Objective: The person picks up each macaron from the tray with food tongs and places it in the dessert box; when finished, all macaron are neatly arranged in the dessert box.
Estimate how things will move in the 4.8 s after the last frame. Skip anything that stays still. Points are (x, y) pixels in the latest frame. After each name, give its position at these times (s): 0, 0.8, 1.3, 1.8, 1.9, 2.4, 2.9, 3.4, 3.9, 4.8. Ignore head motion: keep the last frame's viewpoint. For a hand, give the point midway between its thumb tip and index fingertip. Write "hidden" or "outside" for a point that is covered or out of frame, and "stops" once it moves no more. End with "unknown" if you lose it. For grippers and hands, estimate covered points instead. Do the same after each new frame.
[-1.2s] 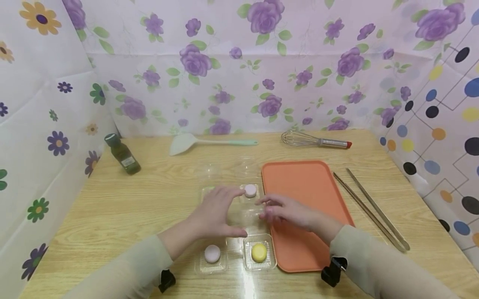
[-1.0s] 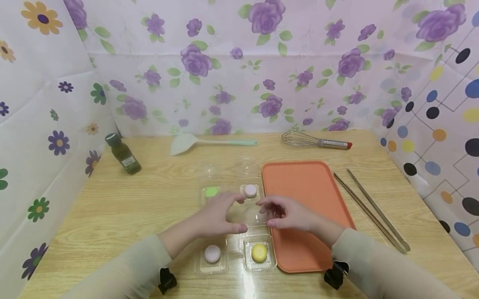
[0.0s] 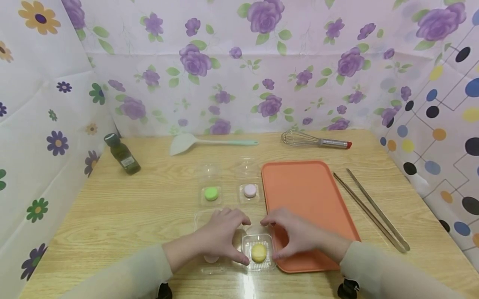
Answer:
clear plastic dome lid: (257, 242) (259, 251) stops
left hand: (247, 240) (248, 248) (248, 247) (248, 246) (249, 245) (249, 243) (222, 225) (195, 217) (197, 217) (198, 211)
right hand: (264, 238) (264, 249) (264, 245) (260, 245) (260, 245) (261, 243) (245, 219) (226, 216) (219, 220) (220, 210)

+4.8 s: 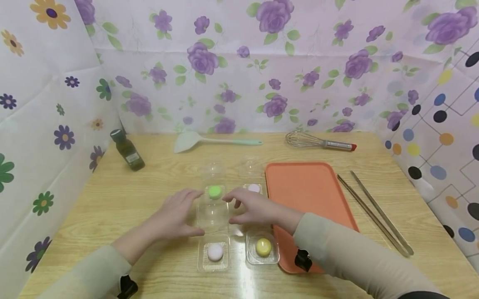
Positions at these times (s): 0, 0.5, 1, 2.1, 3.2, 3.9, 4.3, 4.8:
clear plastic dome lid: (213, 213) (215, 207) (215, 210) (215, 221) (215, 248) stops
left hand: (202, 209) (202, 206) (202, 206) (206, 218) (204, 245) (207, 249) stops
right hand: (224, 209) (223, 199) (220, 194) (221, 216) (218, 243) (221, 249) stops

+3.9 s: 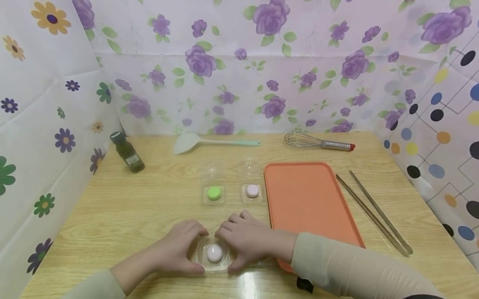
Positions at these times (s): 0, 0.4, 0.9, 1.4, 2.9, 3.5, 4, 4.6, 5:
left hand: (206, 249) (206, 247) (207, 249) (207, 246) (224, 185) (236, 168) (242, 168) (244, 162) (239, 162)
right hand: (220, 250) (218, 248) (222, 249) (219, 245) (250, 176) (256, 166) (251, 168) (251, 166) (254, 153)

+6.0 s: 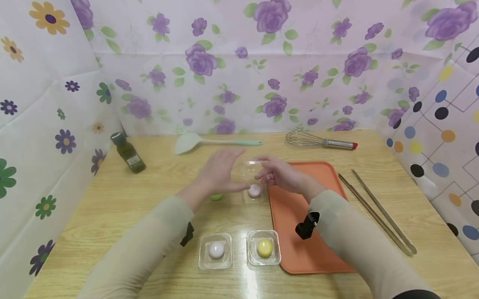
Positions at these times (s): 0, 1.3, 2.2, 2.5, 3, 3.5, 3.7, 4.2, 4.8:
clear plastic dome lid: (252, 173) (254, 188) stops
left hand: (244, 167) (246, 187) (245, 185) (231, 176) (204, 170) (209, 170) (210, 167) (210, 170) (208, 174)
right hand: (254, 161) (257, 187) (257, 185) (248, 176) (228, 170) (221, 169) (224, 167) (227, 173) (228, 164)

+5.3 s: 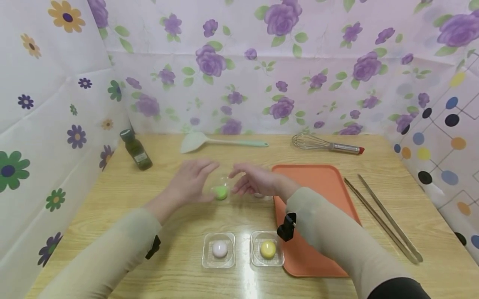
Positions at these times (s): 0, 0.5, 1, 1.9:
left hand: (215, 179) (214, 178) (214, 185) (213, 190)
right hand: (229, 171) (226, 180) (225, 186) (225, 191)

